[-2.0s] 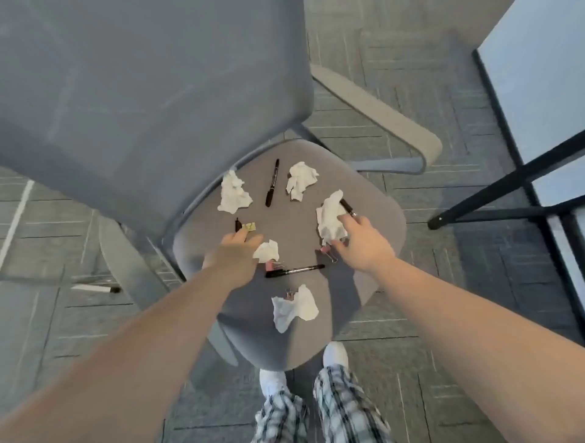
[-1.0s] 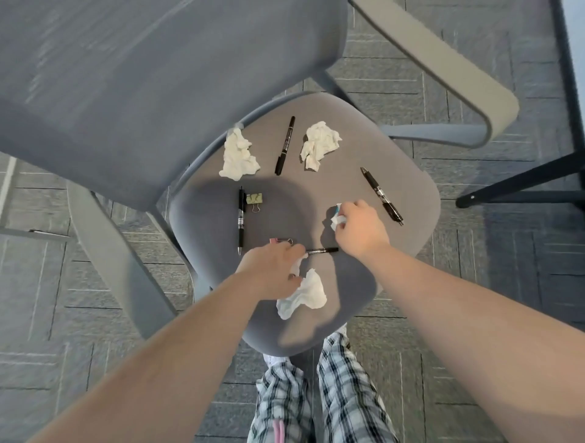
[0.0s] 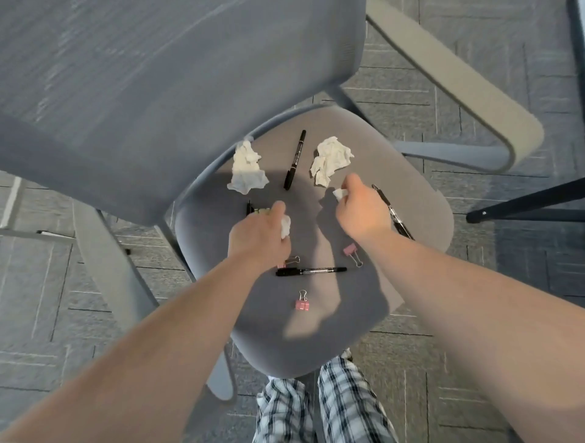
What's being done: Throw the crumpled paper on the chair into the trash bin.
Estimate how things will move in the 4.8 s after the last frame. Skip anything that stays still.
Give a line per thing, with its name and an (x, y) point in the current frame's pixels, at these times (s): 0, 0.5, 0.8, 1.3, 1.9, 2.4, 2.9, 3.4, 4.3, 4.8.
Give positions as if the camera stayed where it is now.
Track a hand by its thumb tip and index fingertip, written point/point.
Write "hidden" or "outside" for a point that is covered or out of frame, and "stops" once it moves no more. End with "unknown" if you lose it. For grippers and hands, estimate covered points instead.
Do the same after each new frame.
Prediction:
crumpled white paper: (246, 169) (253, 155) (249, 160) (289, 169) (289, 178) (462, 256) outside outside outside outside
crumpled white paper: (331, 159) (327, 156) (323, 164) (347, 175) (351, 179) (482, 278) outside outside outside outside
left hand: (280, 232)/(278, 214) (267, 178)/(259, 144) (269, 185)/(261, 163) (285, 178)/(281, 169) (281, 187)/(284, 178) (442, 256)/(446, 242) outside outside outside outside
right hand: (351, 197)/(347, 194) (313, 173)/(330, 136) (327, 176)/(324, 158) (354, 182)/(350, 174) (358, 190)/(355, 180) (513, 314)/(505, 300) outside outside outside outside

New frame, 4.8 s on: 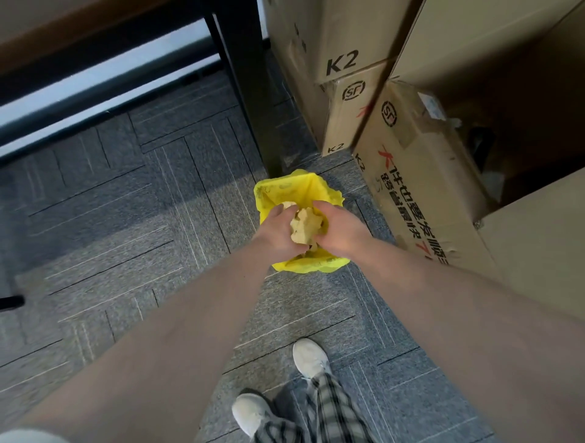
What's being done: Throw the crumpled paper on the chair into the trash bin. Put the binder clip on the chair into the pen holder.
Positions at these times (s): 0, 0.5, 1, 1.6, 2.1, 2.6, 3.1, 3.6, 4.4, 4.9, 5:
crumpled white paper: (311, 224) (287, 224) (287, 224) hidden hidden hidden hidden hidden hidden hidden hidden
left hand: (310, 247)/(294, 203) (243, 266)/(224, 213) outside outside outside outside outside outside outside outside outside
right hand: (313, 235)/(314, 200) (269, 252)/(268, 200) (6, 436)/outside outside outside outside outside outside outside outside outside

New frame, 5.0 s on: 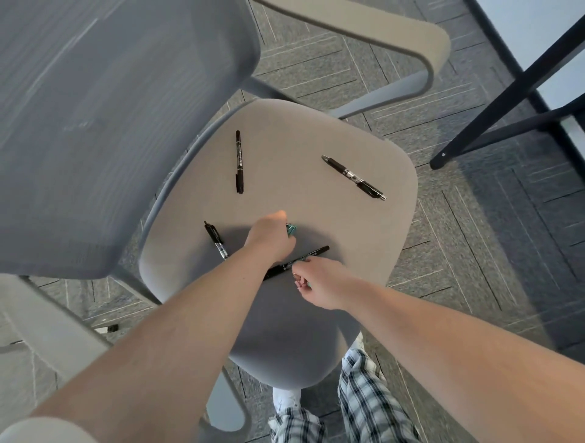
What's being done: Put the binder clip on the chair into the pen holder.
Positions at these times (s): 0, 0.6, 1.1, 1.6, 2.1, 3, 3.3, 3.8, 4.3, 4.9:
pink binder clip: (302, 283) (400, 186) outside hidden hidden outside outside outside hidden hidden
teal binder clip: (291, 229) (348, 155) outside hidden hidden outside outside outside outside hidden
left hand: (283, 234)/(281, 230) (351, 160)/(343, 143) outside unknown
right hand: (301, 280)/(302, 281) (402, 188)/(409, 187) unknown

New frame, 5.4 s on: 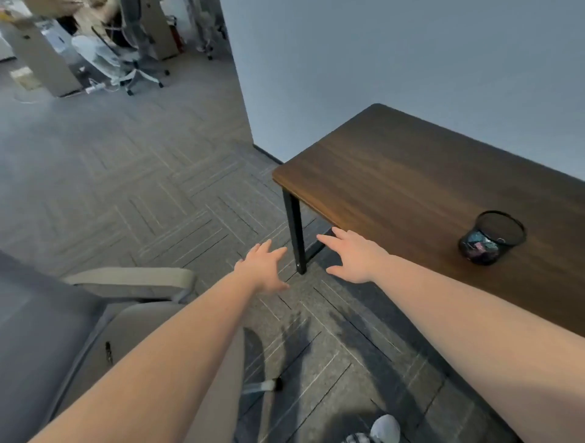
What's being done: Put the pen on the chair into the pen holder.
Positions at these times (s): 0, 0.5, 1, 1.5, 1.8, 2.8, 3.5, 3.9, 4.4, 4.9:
black marker pen: (109, 353) (109, 353) (109, 353) (109, 353) (109, 353) (116, 373) (158, 323) (225, 270) (372, 211) (482, 173)
black marker pen: hidden (153, 436) (153, 436) (153, 436) (153, 436) (170, 397) (189, 344) (264, 291) (431, 255) (538, 213)
black click pen: hidden hidden outside (93, 431) (89, 400) (112, 382) (148, 333) (214, 280) (379, 219) (503, 177)
black click pen: hidden (202, 336) (202, 336) (184, 343) (184, 375) (192, 388) (206, 337) (276, 285) (433, 258) (528, 225)
left hand: (291, 285)/(285, 243) (134, 401)/(124, 361) outside/(103, 441) outside/(99, 442) (95, 418)/(94, 411) (110, 397)/(111, 392) (155, 330)/(150, 341) (222, 282)/(217, 285) (384, 221)/(383, 221) (505, 177)/(505, 184)
right hand: (327, 267)/(318, 232) (172, 370)/(161, 336) (171, 373)/(166, 358) (179, 354)/(164, 344) (148, 391)/(149, 387) (161, 406)/(156, 403) (195, 350)/(196, 346) (263, 300)/(262, 298) (425, 247)/(425, 246) (534, 207)/(542, 200)

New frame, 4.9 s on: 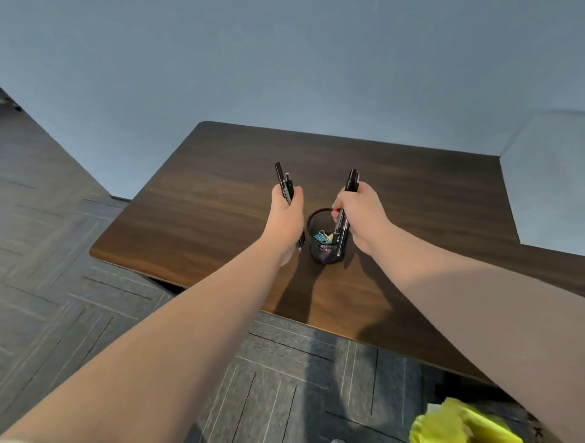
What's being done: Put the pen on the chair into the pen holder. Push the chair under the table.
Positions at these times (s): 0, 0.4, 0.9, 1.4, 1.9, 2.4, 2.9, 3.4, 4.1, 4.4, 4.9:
black marker pen: (284, 185) (314, 174) (320, 191) (320, 209) (320, 209) (320, 209) (320, 209) hidden hidden hidden hidden
black marker pen: (346, 208) (346, 192) (341, 197) (334, 202) (334, 202) (334, 202) (334, 202) hidden hidden hidden hidden
black click pen: (291, 192) (323, 175) (327, 192) hidden hidden hidden hidden hidden hidden hidden hidden
black click pen: (347, 217) (350, 193) (347, 195) (347, 203) (347, 203) (347, 203) (347, 203) hidden hidden hidden hidden
left hand: (299, 187)/(302, 194) (329, 172)/(331, 177) (330, 192)/(330, 194) (327, 202)/(317, 177) (279, 224)/(259, 200) (73, 420)/(52, 361) outside unknown
right hand: (338, 205)/(339, 198) (342, 190)/(341, 185) (337, 197)/(338, 193) (334, 203)/(341, 175) (298, 227)/(296, 189) (154, 396)/(149, 327) outside unknown

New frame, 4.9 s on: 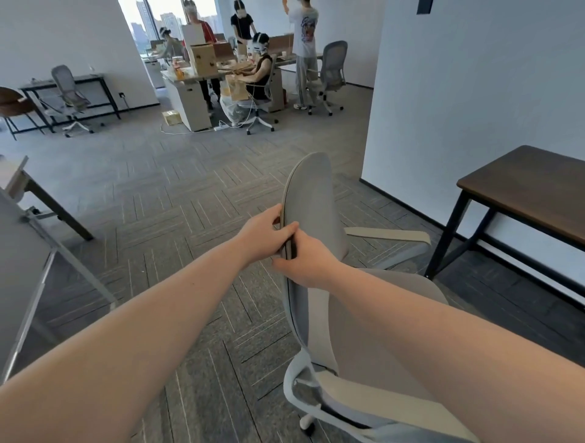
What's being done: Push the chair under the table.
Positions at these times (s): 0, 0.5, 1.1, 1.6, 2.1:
gray office chair: (329, 306) (438, 328) outside outside outside
left hand: (297, 222)/(295, 211) (392, 237)/(385, 217) (540, 262)/(544, 202) outside outside
right hand: (274, 261)/(284, 233) (390, 278)/(389, 250) outside outside outside

